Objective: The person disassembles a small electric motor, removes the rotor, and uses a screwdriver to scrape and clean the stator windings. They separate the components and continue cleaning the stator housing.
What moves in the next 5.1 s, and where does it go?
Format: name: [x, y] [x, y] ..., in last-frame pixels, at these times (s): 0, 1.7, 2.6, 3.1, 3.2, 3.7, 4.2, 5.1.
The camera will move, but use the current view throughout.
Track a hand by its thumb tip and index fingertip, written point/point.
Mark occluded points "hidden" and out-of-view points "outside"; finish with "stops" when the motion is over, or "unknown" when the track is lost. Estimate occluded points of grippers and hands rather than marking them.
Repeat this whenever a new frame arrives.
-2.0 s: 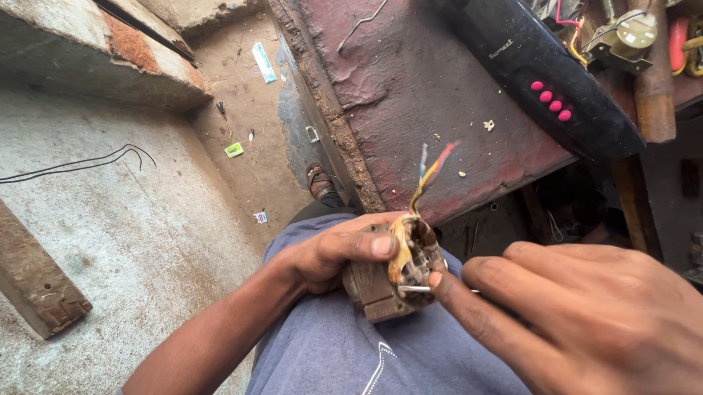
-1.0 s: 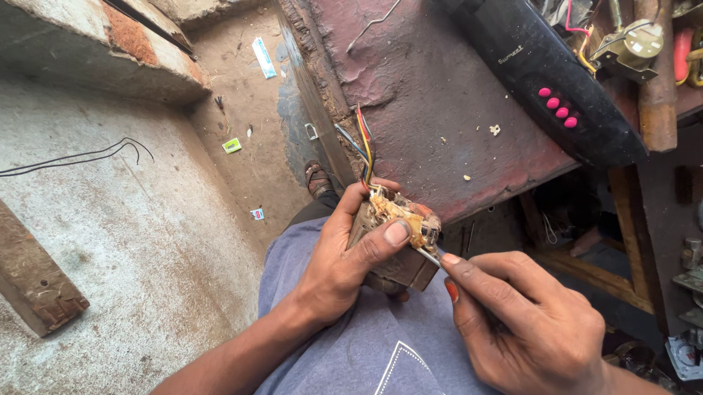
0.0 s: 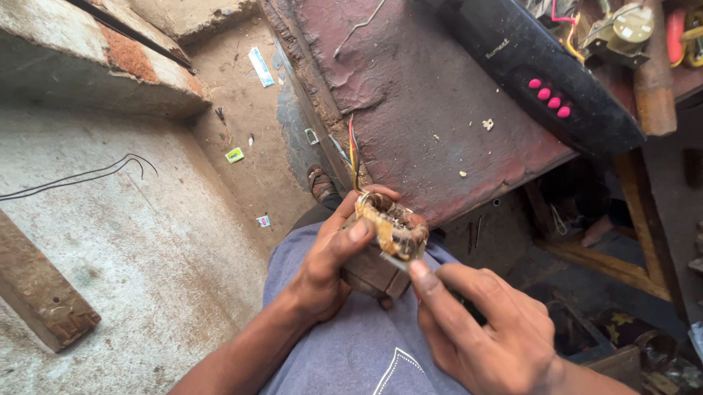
motor stator with coloured wires: [384, 246] [398, 289] [431, 276] [425, 266] [423, 262] [427, 258] [427, 255] [422, 270]
green-handled screwdriver: [404, 267] hidden hidden hidden hidden hidden hidden [509, 170]
large cream insulation scrap: hidden hidden [411, 388] [416, 382] [406, 372] [396, 348] [388, 335] [489, 168]
left hand: [363, 223]/[392, 195] [344, 354]/[398, 228] [398, 388]/[404, 228] [399, 382]/[405, 221] [398, 379]/[402, 218] [404, 356]/[406, 217] [395, 327]/[406, 202] [369, 253]/[413, 218]

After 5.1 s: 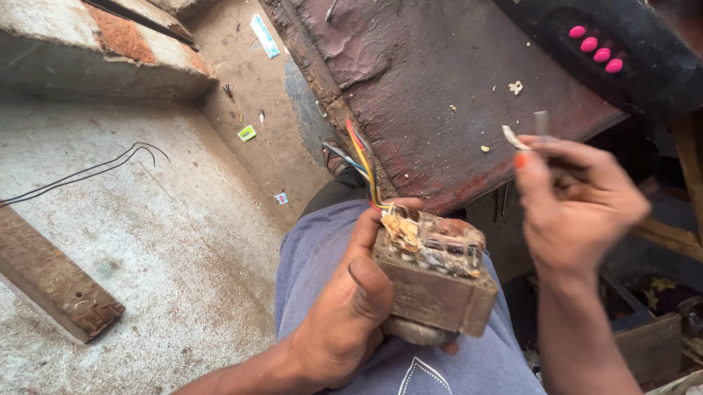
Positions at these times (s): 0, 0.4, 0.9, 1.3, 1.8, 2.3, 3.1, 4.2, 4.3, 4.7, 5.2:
motor stator with coloured wires: [433, 274] [436, 307] [449, 315] [457, 307] [451, 301] [442, 299] [436, 300] [429, 292] [428, 292] [432, 306] [437, 326]
green-handled screwdriver: [542, 129] [479, 148] [502, 126] [578, 175] [668, 293] [514, 367] [516, 357] [578, 327] [601, 331] [603, 334] [525, 363]
large cream insulation scrap: [513, 137] [460, 122] stops
left hand: [359, 269]/[421, 205] [349, 322]/[431, 224] [362, 352]/[453, 237] [368, 339]/[465, 235] [369, 323]/[458, 232] [381, 363]/[438, 219] [370, 362]/[432, 215] [369, 340]/[423, 212] [369, 337]/[424, 213] [393, 340]/[442, 227] [435, 379]/[470, 265]
right hand: [542, 160]/[556, 151] [467, 141]/[479, 134] [499, 147]/[507, 126] [570, 185]/[586, 137] [699, 332]/[686, 293] [553, 368]/[541, 340] [537, 372]/[545, 358] [585, 346]/[617, 315] [591, 347]/[615, 304] [580, 336]/[599, 310] [566, 386]/[561, 343]

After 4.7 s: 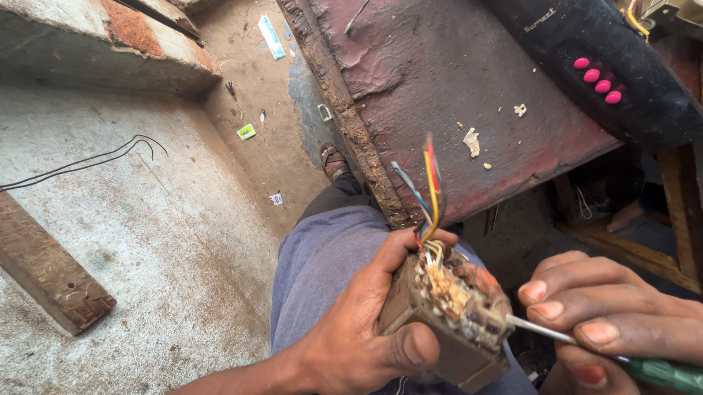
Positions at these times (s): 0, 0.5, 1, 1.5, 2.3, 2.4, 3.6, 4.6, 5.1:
motor stator with coloured wires: [448, 316] [449, 337] [454, 340] [447, 327] [417, 342] [418, 344] [424, 359] [405, 325] [404, 320]
green-handled screwdriver: [604, 354] [535, 378] [594, 335] [627, 328] [492, 355] [488, 357] outside outside [535, 391]
small yellowish insulation scrap: hidden hidden hidden hidden hidden hidden hidden [498, 386] [474, 130]
left hand: [421, 346]/[454, 241] [450, 388]/[480, 280] outside/[479, 285] outside/[476, 262] outside/[446, 277] outside/[442, 276] outside/[440, 288] [442, 376]/[417, 265] outside/[412, 256]
right hand: [580, 356]/[603, 331] outside/[572, 360] [609, 374]/[625, 345] [677, 384]/[647, 313] [505, 357]/[512, 329] [495, 359]/[498, 330] outside/[498, 366] [489, 375]/[515, 355] [458, 359]/[476, 337]

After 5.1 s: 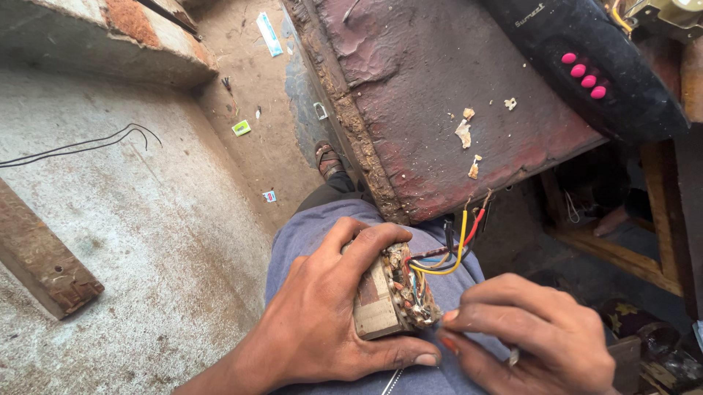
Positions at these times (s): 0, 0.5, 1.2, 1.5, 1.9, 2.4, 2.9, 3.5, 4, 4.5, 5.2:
motor stator with coloured wires: [393, 291] [386, 276] [399, 287] [401, 290] [404, 291] [407, 294] [407, 302] [403, 291] [400, 282] [385, 290] [409, 305]
green-handled screwdriver: [513, 355] [484, 297] [459, 318] [456, 325] [453, 322] [449, 325] [446, 337] [468, 347] [464, 371] [536, 232] [505, 97]
left hand: [432, 363]/[403, 232] [420, 333]/[397, 224] [433, 335]/[408, 228] [434, 339]/[415, 235] [435, 345]/[417, 241] [429, 343]/[419, 242] [426, 350]/[424, 246] [426, 339]/[418, 236] [416, 334]/[412, 231] [409, 345]/[407, 223] [413, 340]/[422, 317]
right hand: [443, 329]/[460, 307] [477, 321]/[470, 273] [469, 325]/[466, 296] [468, 328]/[460, 300] [471, 328]/[461, 301] [466, 343]/[456, 300] [459, 331]/[455, 309] [447, 339]/[462, 313] [450, 331]/[446, 307] [510, 203]/[530, 182] [475, 327]/[445, 256]

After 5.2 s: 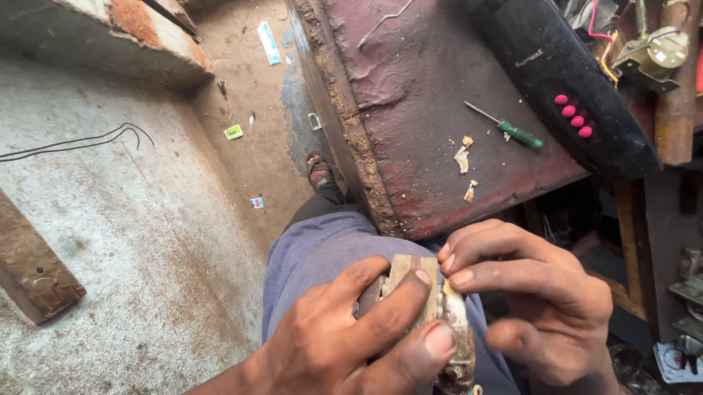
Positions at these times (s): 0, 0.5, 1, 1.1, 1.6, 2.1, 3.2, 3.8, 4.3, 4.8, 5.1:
motor stator with coloured wires: [428, 318] [415, 316] [411, 253] [421, 242] [478, 251] [488, 268] [505, 255] [501, 232] [451, 168] [424, 116] [428, 115]
large cream insulation scrap: [461, 160] [461, 160] [461, 160] [461, 160] [461, 160] [461, 160] [476, 128] [494, 108] stops
left hand: [429, 353]/[446, 331] [404, 340]/[418, 285] [426, 281]/[390, 176] [427, 294]/[399, 164] [451, 255]/[450, 197] [498, 212]/[502, 190] [461, 185]/[482, 169] [425, 180]/[427, 163] [415, 197]/[411, 152] [401, 157]/[383, 113] [387, 159]/[368, 109]
right hand: [493, 342]/[461, 272] [482, 297]/[445, 261] [426, 312]/[402, 185] [447, 291]/[409, 184] [556, 282]/[458, 203] [566, 302]/[462, 225] [589, 301]/[508, 197] [528, 266]/[524, 187] [430, 198]/[494, 126] [422, 154]/[437, 58] [468, 162]/[522, 86]

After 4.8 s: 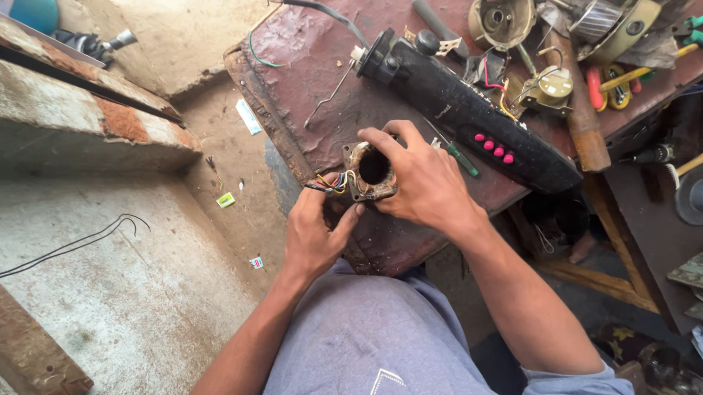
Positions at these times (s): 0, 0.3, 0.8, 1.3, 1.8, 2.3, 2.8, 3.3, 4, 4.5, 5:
motor stator with coloured wires: [372, 169] [376, 168] [376, 168] [376, 169] [373, 163] [376, 161] [373, 163] [391, 186] [391, 184] [391, 156] [380, 140]
green-handled screwdriver: [454, 150] [454, 150] [454, 150] [454, 150] [454, 150] [454, 150] [454, 150] [454, 150] [454, 150] [454, 150] [440, 143]
narrow yellowish insulation scrap: [433, 213] [433, 213] [454, 187] [448, 182] stops
left hand: [360, 207]/[337, 174] [348, 211]/[324, 172] [345, 208]/[319, 160] [321, 202]/[313, 181] [326, 196]/[314, 171] [345, 177]/[337, 138] [379, 185]/[347, 119] [379, 200]/[389, 183] [380, 196]/[391, 170] [376, 194]/[382, 116] [394, 199]/[347, 134]
right hand: [375, 202]/[367, 128] [415, 202]/[441, 136] [452, 192]/[458, 177] [359, 209]/[387, 123] [360, 202]/[383, 116] [389, 128]/[381, 120] [386, 136]/[375, 120] [415, 180]/[408, 165] [415, 189]/[414, 177] [462, 148]/[461, 136] [458, 153]/[455, 139]

